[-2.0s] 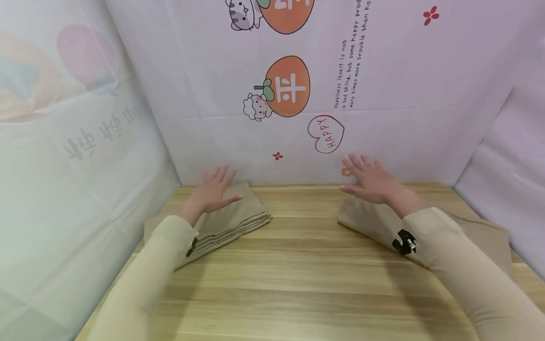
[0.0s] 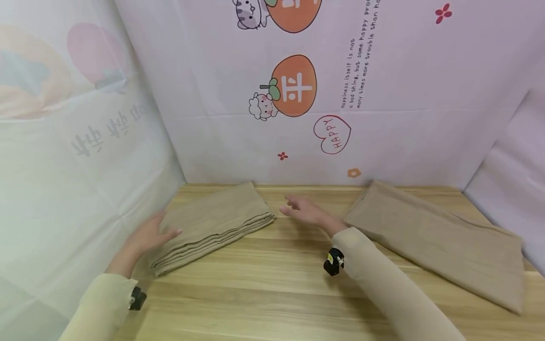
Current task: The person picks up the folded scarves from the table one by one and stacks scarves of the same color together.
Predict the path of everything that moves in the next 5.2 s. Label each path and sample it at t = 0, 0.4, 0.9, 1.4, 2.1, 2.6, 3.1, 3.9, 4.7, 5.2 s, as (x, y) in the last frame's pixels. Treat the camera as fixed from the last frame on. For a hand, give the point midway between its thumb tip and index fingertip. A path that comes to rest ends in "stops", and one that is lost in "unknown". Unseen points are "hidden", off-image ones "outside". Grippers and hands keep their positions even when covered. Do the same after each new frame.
folded beige scarf with layered edges: (210, 225) (210, 225) (210, 225) (210, 225) (211, 223) (211, 222) (210, 222) (210, 221) (215, 218) (224, 214)
left hand: (177, 219) (168, 224) (158, 227) (160, 233) (163, 236) (161, 233) (164, 235) (161, 231) (170, 221) (171, 216)
right hand: (288, 201) (279, 202) (274, 199) (274, 199) (267, 204) (263, 205) (260, 207) (263, 203) (269, 195) (276, 190)

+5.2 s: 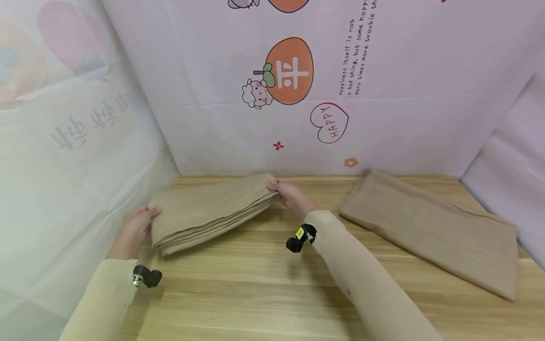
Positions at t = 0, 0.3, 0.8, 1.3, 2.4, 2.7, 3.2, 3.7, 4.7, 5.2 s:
folded beige scarf with layered edges: (215, 211) (219, 209) (229, 207) (241, 206) (260, 210) (265, 214) (269, 222) (270, 226) stops
left hand: (163, 211) (171, 208) (179, 203) (190, 198) (209, 194) (213, 196) (219, 205) (220, 208) (222, 217) (221, 218)
right hand: (271, 182) (278, 180) (289, 182) (303, 185) (325, 202) (329, 207) (334, 216) (333, 225) (331, 236) (331, 238)

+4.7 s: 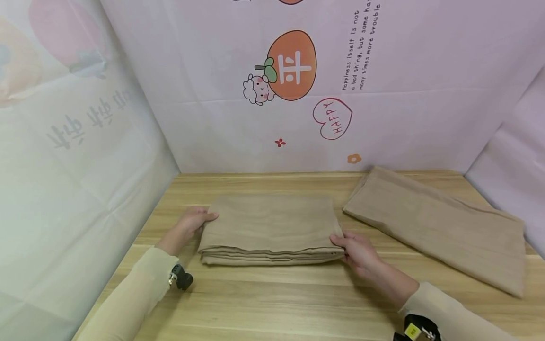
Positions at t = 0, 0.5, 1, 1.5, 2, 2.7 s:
left hand: (224, 216) (223, 217) (222, 219) (217, 217) (209, 204) (250, 185)
right hand: (335, 234) (335, 237) (336, 238) (342, 237) (349, 237) (373, 222)

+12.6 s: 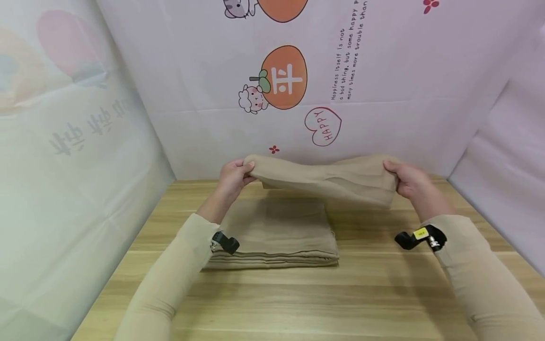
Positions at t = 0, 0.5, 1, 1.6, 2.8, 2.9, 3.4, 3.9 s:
folded smooth beige scarf: (324, 180) (303, 181) (283, 183) (269, 186) (267, 201) (267, 204) (269, 212) hidden
left hand: (260, 163) (240, 165) (222, 169) (209, 174) (207, 194) (207, 196) (209, 210) unknown
right hand: (386, 163) (365, 162) (346, 163) (331, 164) (326, 181) (326, 184) (328, 194) unknown

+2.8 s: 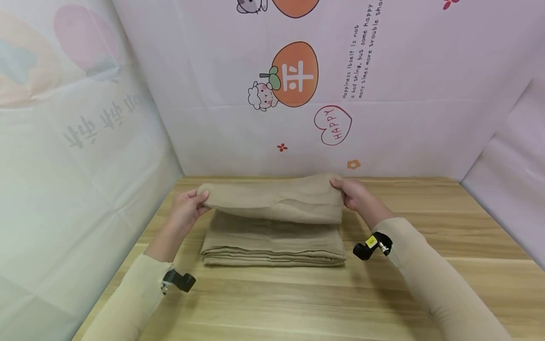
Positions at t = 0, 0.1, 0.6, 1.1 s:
folded smooth beige scarf: (274, 200) (274, 203) (277, 211) hidden
left hand: (215, 191) (215, 194) (217, 207) unknown
right hand: (335, 181) (335, 184) (337, 194) unknown

